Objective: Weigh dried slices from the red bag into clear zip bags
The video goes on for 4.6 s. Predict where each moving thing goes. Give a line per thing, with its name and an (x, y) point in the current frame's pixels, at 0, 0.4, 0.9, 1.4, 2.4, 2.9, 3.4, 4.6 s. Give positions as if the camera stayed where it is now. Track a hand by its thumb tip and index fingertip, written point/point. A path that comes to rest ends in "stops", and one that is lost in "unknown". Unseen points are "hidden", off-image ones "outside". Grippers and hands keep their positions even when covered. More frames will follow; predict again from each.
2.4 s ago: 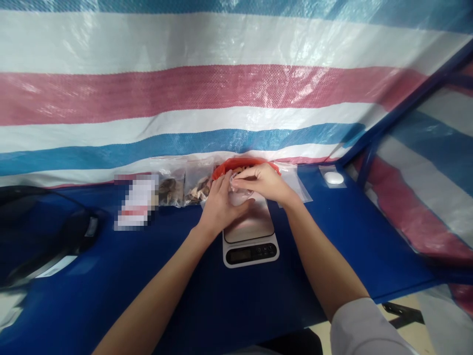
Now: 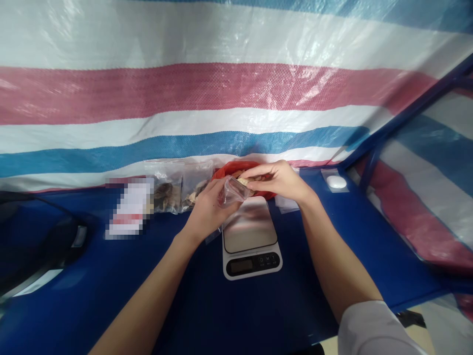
right hand: (246, 187)/(237, 179) (238, 199)/(229, 200) (250, 184)/(242, 183) (245, 190)/(243, 189) (247, 186)/(244, 186) (236, 192)/(232, 196) (249, 181)/(243, 178) (256, 174)/(252, 169)

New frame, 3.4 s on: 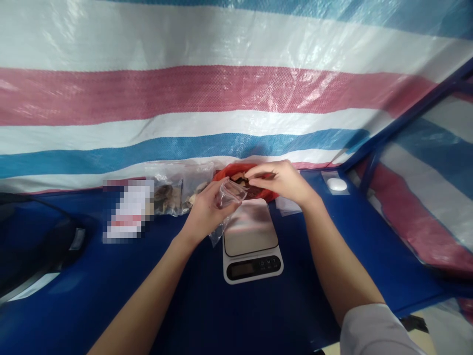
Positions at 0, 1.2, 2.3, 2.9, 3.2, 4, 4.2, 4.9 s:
tan dried slice: hidden hidden (253, 172) (231, 194) hidden hidden hidden hidden
tan dried slice: hidden hidden hidden hidden hidden (252, 185) (251, 185) (241, 181)
right hand: (250, 182)/(244, 180) (257, 176)/(253, 171) (250, 176)/(247, 172) (236, 196)/(224, 193) (235, 197)/(223, 192) (253, 185)/(254, 186) (252, 185)/(252, 186) (243, 183)/(239, 182)

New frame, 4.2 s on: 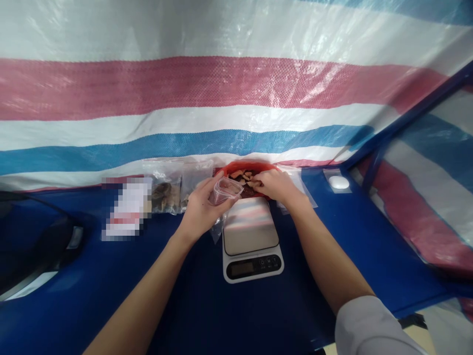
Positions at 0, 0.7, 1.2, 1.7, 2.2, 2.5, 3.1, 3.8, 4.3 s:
clear zip bag: (223, 202) (227, 202) (226, 207) (226, 206) (247, 215) stops
tan dried slice: (251, 183) (241, 179) hidden hidden hidden hidden hidden hidden hidden
left hand: (237, 198)/(229, 172) (240, 202)/(233, 174) (240, 206)/(235, 175) (242, 207)/(235, 174) (235, 225)/(229, 201) (235, 229)/(235, 210) (209, 237)/(211, 217) (214, 240)/(214, 217) (215, 240)/(214, 217)
right hand: (252, 183)/(252, 184) (243, 181)/(238, 180) (234, 197)/(234, 205) (231, 201)/(228, 201) (270, 210)/(267, 206) (281, 216)/(278, 213) (291, 214)/(285, 207) (284, 224)/(278, 207) (285, 224)/(279, 207)

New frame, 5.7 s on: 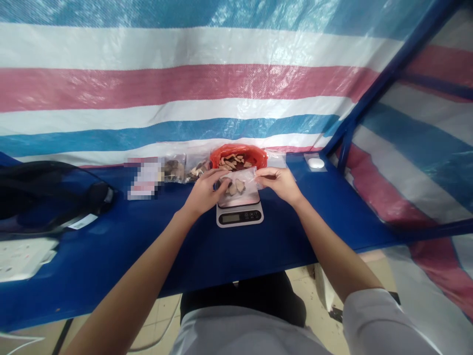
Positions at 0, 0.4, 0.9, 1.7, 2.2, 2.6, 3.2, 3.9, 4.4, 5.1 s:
left hand: (229, 180)/(231, 173) (237, 161)/(239, 159) (240, 162)/(242, 163) (230, 156)/(228, 164) (227, 162)/(226, 165) (224, 167)/(223, 169) (221, 169)/(219, 170) (226, 170)/(225, 171) (228, 172)/(227, 174) (230, 173)/(229, 174)
right hand: (254, 180)/(253, 175) (246, 167)/(243, 165) (247, 162)/(243, 161) (246, 158)/(244, 159) (248, 163)/(248, 166) (247, 164)/(247, 169) (245, 165)/(245, 170) (242, 166)/(242, 171) (240, 168)/(241, 173) (241, 170)/(241, 176)

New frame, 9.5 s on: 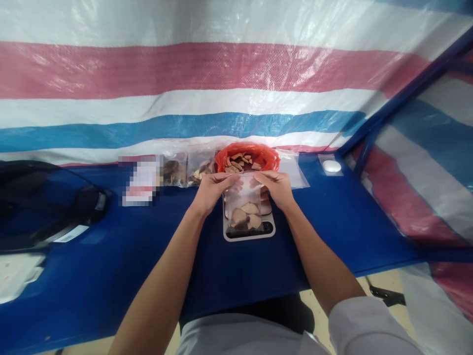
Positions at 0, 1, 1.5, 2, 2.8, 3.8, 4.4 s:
clear zip bag: (245, 204) (235, 185) (204, 159) stops
left hand: (240, 177)/(240, 179) (221, 160)/(223, 164) (182, 169)/(184, 160) (175, 172)/(178, 163) (180, 169)/(183, 159) (199, 194)/(202, 183) (216, 205)/(214, 190)
right hand: (254, 173)/(252, 177) (240, 183)/(240, 180) (209, 155)/(208, 154) unknown

